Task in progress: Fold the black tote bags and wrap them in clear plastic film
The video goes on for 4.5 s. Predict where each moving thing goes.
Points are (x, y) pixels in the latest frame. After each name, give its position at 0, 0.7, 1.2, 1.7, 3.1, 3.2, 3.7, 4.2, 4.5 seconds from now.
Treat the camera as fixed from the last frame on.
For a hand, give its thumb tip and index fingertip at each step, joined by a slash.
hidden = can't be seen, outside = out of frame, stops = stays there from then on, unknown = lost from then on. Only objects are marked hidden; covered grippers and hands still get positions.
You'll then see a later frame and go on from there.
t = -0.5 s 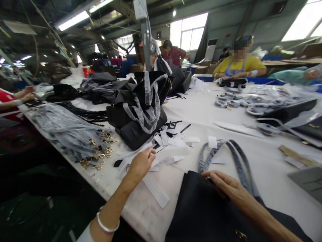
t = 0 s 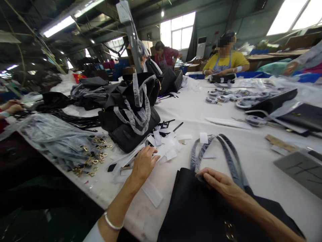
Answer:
black tote bag with gold clasp: (211, 212) (225, 210) (228, 210) (228, 207) (223, 206) (224, 207) (223, 210) stops
translucent plastic strap sleeve: (157, 154) (184, 140) (188, 184) (205, 165) (193, 166) (193, 167) (196, 170) (196, 169) (193, 171)
left hand: (156, 154)/(157, 152) (187, 142)/(186, 144) (208, 162)/(203, 168) (205, 164)/(205, 170) (195, 165)/(194, 170) (195, 167)/(195, 170) (199, 169)/(200, 169) (199, 173)/(194, 178) (196, 174)/(193, 175)
right hand: (202, 173)/(198, 180) (227, 145)/(222, 147) (227, 156)/(225, 160) (220, 160)/(220, 163) (218, 170)/(215, 171) (216, 170)/(215, 173) (204, 170)/(204, 173) (204, 171)/(202, 171) (208, 174)/(206, 172)

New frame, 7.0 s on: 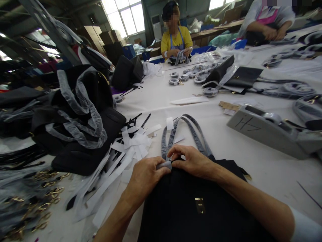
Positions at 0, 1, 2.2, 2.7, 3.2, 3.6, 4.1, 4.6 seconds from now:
black tote bag with gold clasp: (193, 198) (193, 201) (194, 200) (194, 203) (194, 204) (193, 205) (194, 205) (192, 208)
translucent plastic strap sleeve: (164, 165) (139, 178) (154, 192) (154, 209) (155, 206) (156, 201) (158, 207) (155, 208)
left hand: (168, 169)/(166, 171) (176, 166)/(173, 165) (171, 175)/(167, 174) (175, 172)/(175, 179) (163, 186)/(168, 202) (171, 166)/(171, 179) (172, 175)/(175, 187) (166, 179)/(169, 197)
right hand: (173, 165)/(168, 160) (179, 165)/(173, 161) (186, 152)/(180, 153) (176, 168)/(174, 172) (177, 164)/(173, 164) (174, 167)/(176, 172) (178, 169)/(169, 165) (170, 175)/(167, 175)

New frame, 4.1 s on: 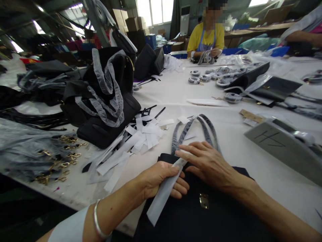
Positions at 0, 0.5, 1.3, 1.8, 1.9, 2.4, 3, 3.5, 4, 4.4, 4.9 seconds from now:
black tote bag with gold clasp: (199, 198) (198, 199) (199, 200) (198, 200) (198, 200) (198, 202) (198, 201) (199, 202) (203, 204) (203, 203) (206, 204)
translucent plastic strap sleeve: (166, 190) (162, 190) (168, 184) (171, 181) (172, 178) (171, 185) (174, 181) (175, 177) (184, 167) (185, 152) (186, 155)
left hand: (184, 166)/(182, 178) (177, 168)/(176, 185) (175, 170)/(179, 191) (181, 167)/(180, 183) (180, 168)/(179, 184) (181, 168)/(183, 188) (170, 195)/(172, 213) (176, 176)/(179, 189) (181, 176)/(186, 181) (182, 139)/(175, 129) (187, 150)/(184, 140)
right hand: (187, 163)/(179, 158) (180, 166)/(176, 166) (182, 166)/(177, 165) (183, 168)/(176, 166) (186, 164)/(180, 162) (182, 171)/(176, 171) (184, 167)/(178, 166) (181, 173)/(175, 170) (195, 157)/(192, 157) (197, 158)/(196, 161) (190, 160)/(182, 154)

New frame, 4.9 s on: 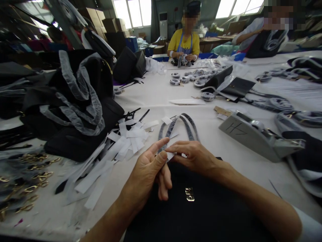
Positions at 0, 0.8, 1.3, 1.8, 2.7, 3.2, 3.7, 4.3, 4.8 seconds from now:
black tote bag with gold clasp: (187, 198) (189, 198) (188, 199) (190, 204) (194, 209) (194, 218) (192, 204) (183, 193) (183, 187)
translucent plastic strap sleeve: (170, 155) (176, 168) (179, 163) (183, 165) (186, 169) (180, 176) stops
left hand: (167, 149)/(166, 140) (165, 183)/(168, 178) (178, 211)/(175, 186) (180, 229)/(185, 202) outside/(193, 212) outside/(196, 213) (158, 188)/(161, 168) (157, 131)/(155, 126) (160, 129)/(158, 128)
right hand: (173, 158)/(165, 153) (179, 164)/(168, 154) (182, 156)/(175, 158) (187, 176)/(178, 170) (193, 182)/(181, 167) (199, 183)/(193, 181) (226, 180)/(225, 161) (191, 140)/(192, 132) (186, 137)/(184, 121)

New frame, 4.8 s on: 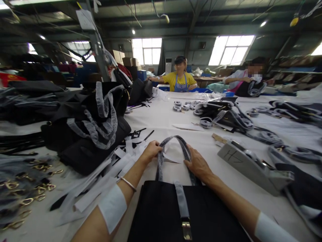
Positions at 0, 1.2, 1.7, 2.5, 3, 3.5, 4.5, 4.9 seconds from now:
black tote bag with gold clasp: (186, 218) (185, 211) (186, 215) (186, 215) (186, 215) (186, 213) (186, 210) (182, 208)
left hand: (163, 150)/(162, 148) (169, 143)/(167, 145) (176, 148)/(173, 145) (167, 148)/(171, 145) (163, 150)/(163, 151) (172, 146)/(171, 142) (169, 145)/(170, 148) (170, 146)/(169, 149)
right hand: (188, 160)/(186, 144) (189, 138)/(188, 142) (186, 143)/(185, 140) (182, 143)/(181, 140) (185, 145)/(182, 144) (184, 140)/(185, 140) unknown

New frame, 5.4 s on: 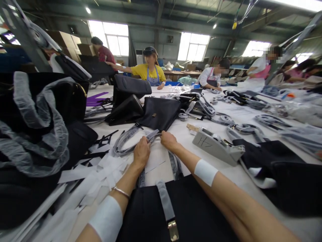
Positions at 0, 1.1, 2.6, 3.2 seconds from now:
black tote bag with gold clasp: (172, 219) (175, 219) (176, 212) (156, 209)
left hand: (149, 143)/(148, 142) (143, 145)/(146, 141) (141, 149)/(145, 144) (140, 150)/(143, 145)
right hand: (159, 138)/(162, 137) (166, 157)/(167, 158) (156, 138)/(155, 141) (150, 143)/(154, 142)

